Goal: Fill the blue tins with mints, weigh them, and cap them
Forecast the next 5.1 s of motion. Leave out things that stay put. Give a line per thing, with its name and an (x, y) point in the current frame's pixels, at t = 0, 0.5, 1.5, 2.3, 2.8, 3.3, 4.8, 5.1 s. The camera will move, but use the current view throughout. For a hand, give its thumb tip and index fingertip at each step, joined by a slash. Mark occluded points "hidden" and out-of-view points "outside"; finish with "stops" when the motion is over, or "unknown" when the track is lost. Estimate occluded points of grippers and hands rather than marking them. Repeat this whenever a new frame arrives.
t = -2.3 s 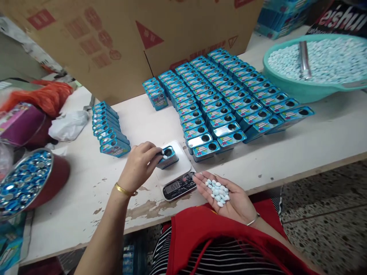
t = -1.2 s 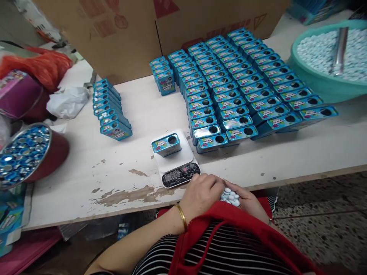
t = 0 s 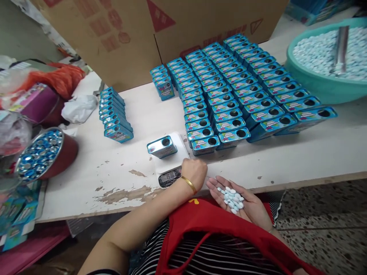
blue mint tin: (162, 147) (162, 147) (162, 147) (161, 97) (162, 95) stops
blue mint tin: (119, 134) (119, 134) (119, 134) (119, 134) (113, 130) (151, 140) (159, 146) (159, 146)
handful of white mints: (232, 199) (233, 201) (228, 191) (222, 185) (221, 190) (218, 192) (204, 180) (198, 173)
left hand: (199, 168)/(199, 172) (201, 174)/(201, 175) (149, 142)/(151, 136) (160, 99)/(158, 92) (124, 131)/(115, 127) (152, 142)/(148, 143) (196, 177)/(200, 176) (188, 166)/(193, 166)
right hand: (227, 185)/(217, 177) (228, 188)/(218, 179) (225, 179)/(216, 171) (215, 177)/(210, 169) (216, 181)/(208, 172) (213, 179)/(204, 173) (197, 164)/(189, 156) (193, 156)/(187, 151)

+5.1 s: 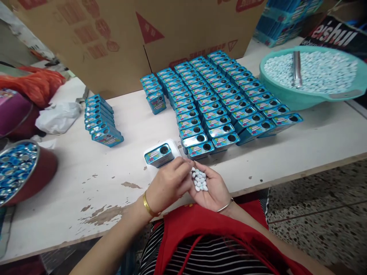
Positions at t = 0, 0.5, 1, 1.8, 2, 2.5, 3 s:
handful of white mints: (200, 180) (196, 178) (217, 200) (200, 188) (199, 185) (213, 185) (214, 188)
left hand: (190, 174)/(195, 174) (168, 154)/(170, 151) (208, 195)/(209, 190) (180, 171)/(185, 170) (163, 152)/(166, 151) (134, 152)/(135, 149) (137, 160)/(138, 158)
right hand: (193, 163)/(187, 158) (192, 162)/(182, 158) (208, 184)/(200, 176) (193, 171)/(186, 166) (193, 168)/(182, 163) (209, 170)/(200, 163) (210, 173)/(199, 165)

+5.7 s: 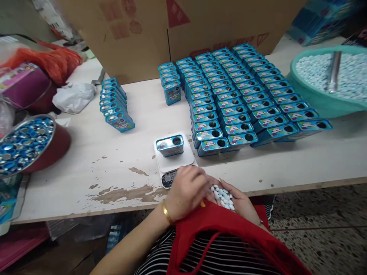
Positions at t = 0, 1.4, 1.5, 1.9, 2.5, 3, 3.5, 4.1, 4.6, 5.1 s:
blue mint tin: (170, 145) (170, 145) (170, 142) (170, 97) (174, 94) stops
blue mint tin: (120, 121) (120, 121) (120, 121) (120, 121) (116, 120) (174, 141) stops
handful of white mints: hidden (225, 187) (225, 185) (226, 182) (221, 186) (225, 190) (228, 195) (224, 194) (206, 172) (215, 184)
left hand: (208, 183)/(208, 181) (174, 156)/(168, 132) (173, 152)/(169, 133) (171, 98)/(168, 91) (123, 122)/(118, 119) (175, 141)/(169, 142) (223, 195)/(223, 189) (216, 190)/(218, 188) (178, 141)/(181, 139) (208, 179)/(211, 176)

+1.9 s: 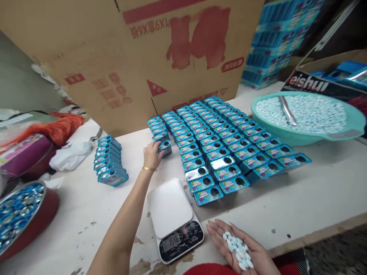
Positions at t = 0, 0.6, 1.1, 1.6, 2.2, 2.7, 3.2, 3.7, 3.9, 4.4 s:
blue mint tin: (113, 177) (114, 180) (171, 202) stops
handful of white mints: (239, 251) (235, 257) (240, 266) (246, 274) (241, 274) (211, 241) (226, 257) (234, 271) (229, 264) (213, 239)
left hand: (164, 150)/(161, 144) (120, 181)/(115, 178) (171, 205)/(165, 204) outside/(238, 265) (230, 269)/(232, 263) (173, 208)/(176, 205) (216, 252)/(218, 245) (219, 256)/(222, 253) (213, 252)/(218, 247) (169, 205)/(173, 201)
right hand: (225, 229)/(216, 221) (223, 238)/(212, 226) (227, 239)/(214, 232) (228, 238)/(215, 232) (222, 242)/(210, 231) (204, 221)/(195, 217) (213, 232)/(206, 226) (219, 243)/(216, 240) (214, 237)/(209, 233) (202, 216)/(191, 210)

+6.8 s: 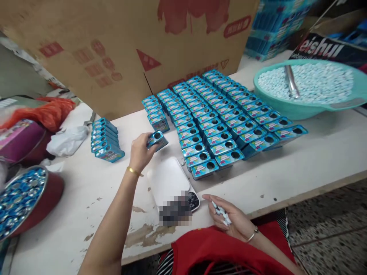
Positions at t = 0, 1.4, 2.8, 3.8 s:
blue mint tin: (110, 154) (109, 157) (137, 181) (137, 181)
handful of white mints: (221, 213) (187, 203) (207, 216) (169, 190)
white digital scale: (173, 189) (151, 193) (146, 194) (146, 194)
left hand: (159, 145)/(155, 137) (110, 155)/(108, 158) (196, 203)/(197, 201) (162, 192)/(165, 193)
right hand: (211, 198)/(204, 197) (175, 192)/(172, 192) (197, 202)/(197, 201) (163, 179)/(160, 177)

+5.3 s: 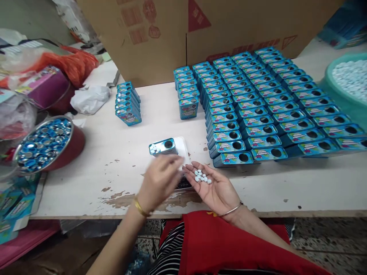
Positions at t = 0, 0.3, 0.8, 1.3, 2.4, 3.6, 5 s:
handful of white mints: (202, 177) (212, 188) (197, 174) (201, 170) (202, 179) (196, 158) hidden
left hand: (181, 173)/(188, 161) (208, 189)/(211, 187) (191, 172)/(196, 173) (141, 162)/(142, 159) (153, 163)/(153, 162) (176, 161)/(175, 140) (154, 135)/(153, 133)
right hand: (202, 166)/(196, 163) (206, 175)/(200, 170) (195, 165)/(192, 162) (202, 163)/(195, 159) (199, 172)/(195, 170) (200, 145)/(187, 148) (201, 158)/(198, 166)

